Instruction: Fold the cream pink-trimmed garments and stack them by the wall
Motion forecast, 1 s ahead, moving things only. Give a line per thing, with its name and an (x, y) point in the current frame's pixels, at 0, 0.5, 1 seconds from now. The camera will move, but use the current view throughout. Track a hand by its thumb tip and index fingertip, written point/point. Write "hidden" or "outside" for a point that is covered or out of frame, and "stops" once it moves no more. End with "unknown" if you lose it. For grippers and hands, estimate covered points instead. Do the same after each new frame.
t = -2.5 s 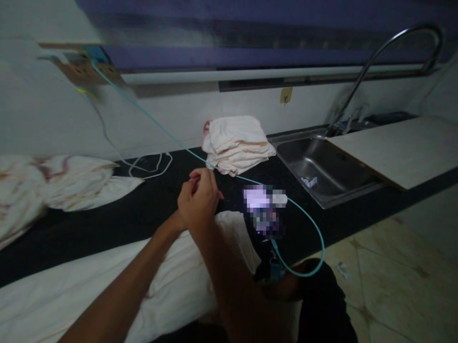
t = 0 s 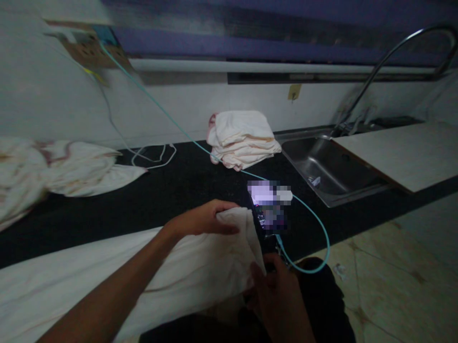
long cream garment: (147, 278) (145, 279) (156, 268)
left hand: (239, 230)/(244, 220) (239, 218)/(240, 210) (239, 208)/(258, 205)
right hand: (251, 262)/(251, 267) (250, 260)/(253, 260) (257, 253)/(260, 250)

